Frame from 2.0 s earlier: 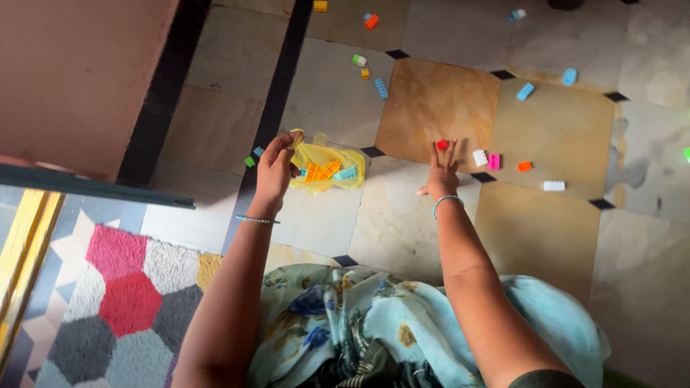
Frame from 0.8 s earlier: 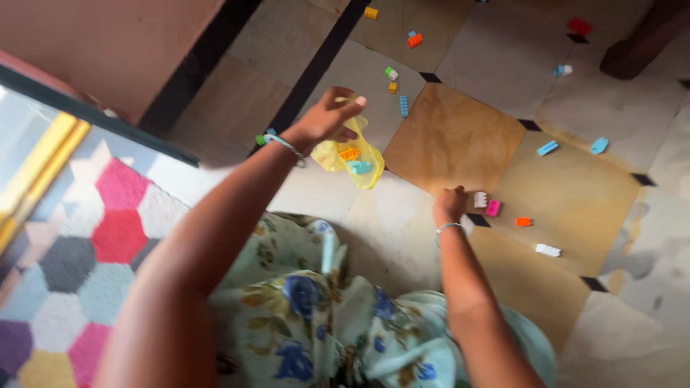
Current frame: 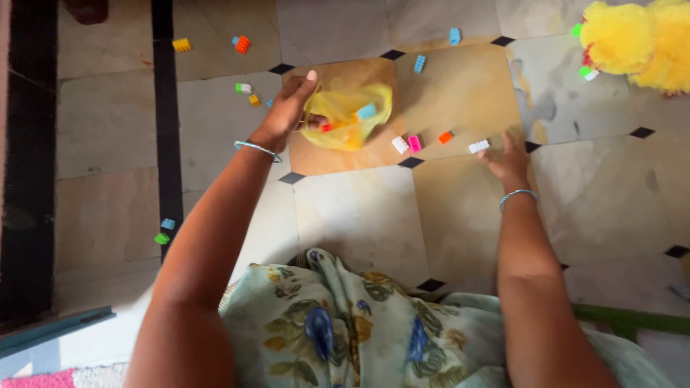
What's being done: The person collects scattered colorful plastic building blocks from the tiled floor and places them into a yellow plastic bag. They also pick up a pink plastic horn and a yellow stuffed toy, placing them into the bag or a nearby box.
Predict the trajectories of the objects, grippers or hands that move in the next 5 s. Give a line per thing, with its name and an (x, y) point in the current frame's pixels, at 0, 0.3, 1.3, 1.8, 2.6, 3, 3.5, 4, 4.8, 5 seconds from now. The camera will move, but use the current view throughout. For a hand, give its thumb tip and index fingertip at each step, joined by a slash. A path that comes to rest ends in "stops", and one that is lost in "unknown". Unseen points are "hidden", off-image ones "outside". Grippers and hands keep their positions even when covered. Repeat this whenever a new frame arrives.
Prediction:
yellow plastic bag: (347, 114) (309, 161) (306, 162) (315, 161) (304, 166) (295, 161) (300, 162) (299, 157) (290, 166) (288, 169)
small red block: (326, 127) (318, 131) (296, 142) hidden hidden hidden hidden hidden hidden hidden
long white block: (479, 145) (431, 152) (306, 169) hidden hidden hidden hidden hidden hidden hidden
small orange block: (445, 137) (445, 137) (434, 155) hidden hidden hidden hidden hidden hidden hidden
short white block: (400, 144) (400, 144) (400, 144) (400, 144) (336, 142) (288, 185) (288, 185) (253, 161) hidden hidden
pink block: (415, 142) (415, 142) (415, 142) (415, 142) (361, 145) (289, 165) (287, 162) (288, 159) (285, 168) (285, 165)
left hand: (311, 74)/(315, 82) (309, 113)/(302, 114) (302, 129)/(297, 129) (301, 99)/(306, 113) (303, 103)/(304, 112) (290, 105)/(293, 115) (288, 130)/(282, 126) (279, 136)/(282, 110) (203, 168)/(203, 148) (180, 228)/(156, 205)
right hand: (477, 145)/(502, 116) (417, 169)/(422, 161) (434, 160)/(433, 149) (348, 140)/(345, 121) (356, 148)/(348, 141) (323, 171)/(317, 172) (380, 140)/(380, 108) (366, 147)/(361, 134) (334, 166)/(339, 146) (332, 179)/(335, 161)

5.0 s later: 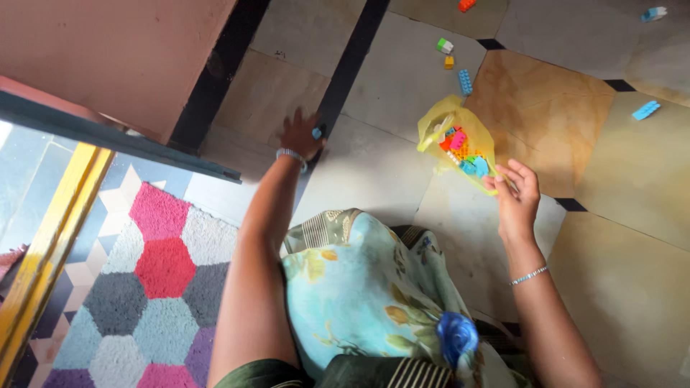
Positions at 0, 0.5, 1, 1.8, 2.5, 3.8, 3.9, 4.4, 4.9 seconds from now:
yellow plastic bag: (459, 144) (455, 141) (471, 132) (522, 59) (565, 32) (534, 12) outside (509, 13) (423, 16)
small green and blue block pair: (316, 134) (351, 131) (473, 146) hidden hidden hidden hidden hidden hidden
light blue rectangular block: (646, 110) (646, 110) (646, 110) (646, 110) (646, 110) (608, 46) (620, 6) hidden hidden
left hand: (326, 142)/(321, 112) (356, 134)/(357, 123) (461, 144)/(480, 141) (497, 38)/(499, 13) (541, 20)/outside outside outside outside outside
right hand: (499, 178)/(512, 163) (500, 170)/(513, 156) (507, 149)/(523, 122) (561, 72)/(569, 45) (603, 122)/(630, 107) (603, 56)/(616, 49) (611, 24)/(629, 11) outside (449, 97)/(452, 80)

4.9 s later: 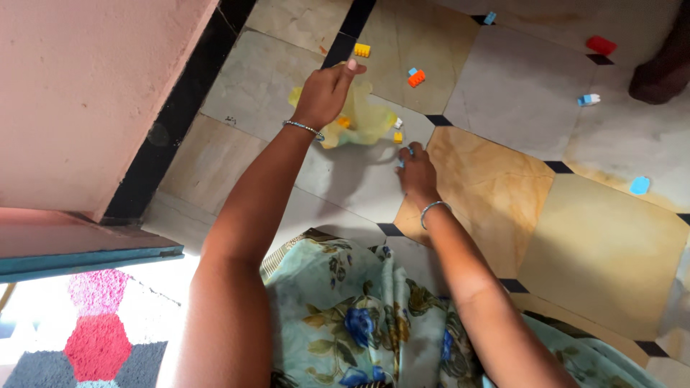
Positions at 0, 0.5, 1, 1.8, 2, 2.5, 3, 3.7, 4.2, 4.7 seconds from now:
yellow plastic bag: (354, 119) (359, 109) (381, 120) (466, 177) (483, 168) (495, 136) (507, 125) (581, 86) (564, 99) (586, 117)
pink block: hidden hidden hidden hidden (463, 162) (479, 137) hidden hidden hidden hidden
long light blue block: (405, 157) (408, 163) (412, 171) (460, 154) (475, 148) (482, 121) hidden hidden hidden hidden
small yellow block: (398, 137) (392, 141) (400, 163) hidden hidden hidden hidden hidden hidden hidden
green and white block: (396, 122) (395, 131) (395, 143) hidden hidden hidden hidden hidden hidden hidden
light blue rounded block: (640, 185) (640, 185) (640, 185) (640, 185) (640, 185) (637, 155) hidden hidden hidden hidden
left hand: (354, 60)/(361, 68) (346, 61)/(351, 70) (412, 113)/(417, 98) (490, 132)/(490, 126) (489, 117)/(487, 109) (484, 89)/(481, 86) (515, 61)/(490, 73) (604, 18)/(599, 10) (630, 44)/(641, 42) (654, 72)/(686, 61)
right hand: (398, 170)/(400, 153) (390, 150)/(388, 130) (397, 168)/(396, 153) (554, 194)/(573, 189) (567, 217)/(601, 208) (609, 155)/(631, 152) (526, 116)/(524, 118) (513, 194)/(513, 184) (632, 120)/(615, 110) (620, 122)/(627, 117)

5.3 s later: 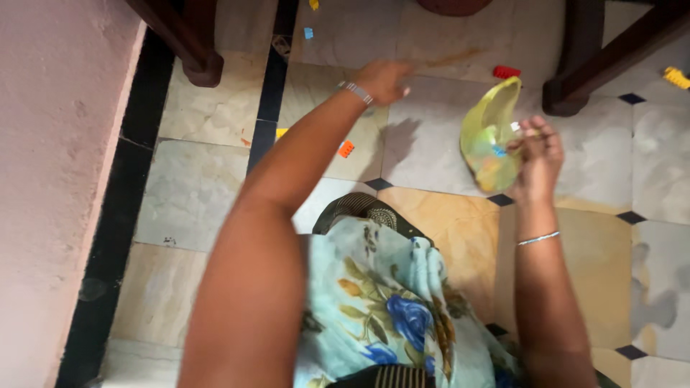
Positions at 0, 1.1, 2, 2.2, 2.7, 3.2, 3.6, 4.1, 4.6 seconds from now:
yellow plastic bag: (492, 138) (462, 170) (542, 179) (561, 199) (563, 193) stops
yellow rectangular block: (281, 133) (399, 111) hidden hidden hidden hidden hidden hidden hidden
orange and blue block: (346, 149) (385, 115) hidden hidden hidden hidden hidden hidden hidden
blue and white block: (511, 127) (511, 127) (511, 127) (511, 127) (511, 127) (507, 128) (480, 167) hidden hidden
left hand: (407, 93)/(410, 73) (395, 124)/(393, 105) (487, 165)/(504, 163) (502, 182)/(524, 180) (478, 148)/(512, 144) (458, 119)/(481, 108) (454, 115)/(473, 108) (509, 94)/(521, 60) (490, 89)/(500, 78)
right hand: (532, 127)/(539, 116) (512, 160)/(510, 147) (633, 177)/(634, 172) (650, 194)/(651, 192) (570, 173)/(571, 157) (477, 143)/(496, 119) (475, 179)/(472, 170) (473, 175)/(476, 160) (471, 181)/(472, 159)

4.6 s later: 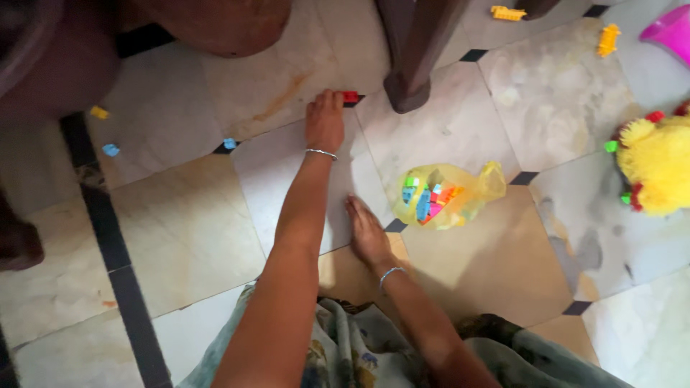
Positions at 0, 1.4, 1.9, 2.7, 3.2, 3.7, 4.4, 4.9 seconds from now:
blue and white block: hidden (397, 193) (488, 187) hidden hidden hidden hidden hidden
long red block: (348, 97) (369, 200) (484, 186) hidden hidden hidden hidden hidden
left hand: (336, 111)/(339, 95) (392, 171)/(383, 178) (496, 187)/(488, 173) (402, 215)/(413, 194) (312, 170)/(315, 164) (266, 166)/(246, 140) (241, 143)/(236, 134) (156, 154)/(110, 135)
right hand: (360, 224)/(348, 203) (399, 199)/(407, 175) (526, 179)/(504, 167) (472, 166)/(454, 156) (367, 205)/(366, 203) (333, 261)/(325, 219) (297, 262)/(262, 214) (279, 248)/(238, 208)

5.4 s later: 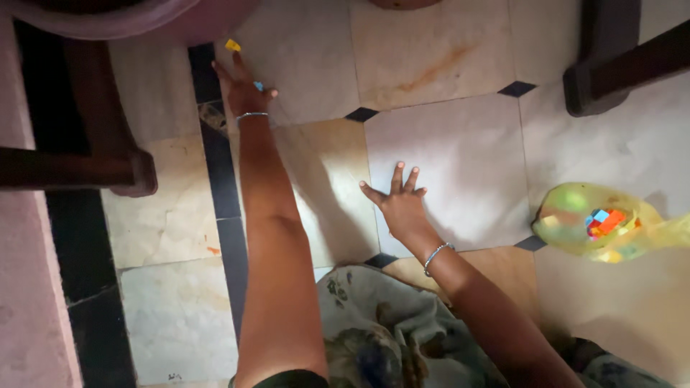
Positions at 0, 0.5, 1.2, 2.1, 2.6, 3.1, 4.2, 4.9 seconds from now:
yellow plastic bag: (602, 223) (602, 223) (602, 223) (602, 223) (592, 217) (632, 237) outside outside
small light blue block: (259, 85) (259, 85) (291, 110) outside hidden hidden hidden hidden
left hand: (275, 94)/(233, 51) (273, 98)/(233, 33) (294, 112)/(286, 100) outside (591, 214)/(596, 204) (640, 210)/(673, 204) outside outside
right hand: (397, 230)/(362, 183) (399, 209)/(365, 183) (393, 205)/(363, 181) (563, 256)/(562, 250) (641, 252)/(653, 218) outside (670, 275)/outside (656, 269)/outside

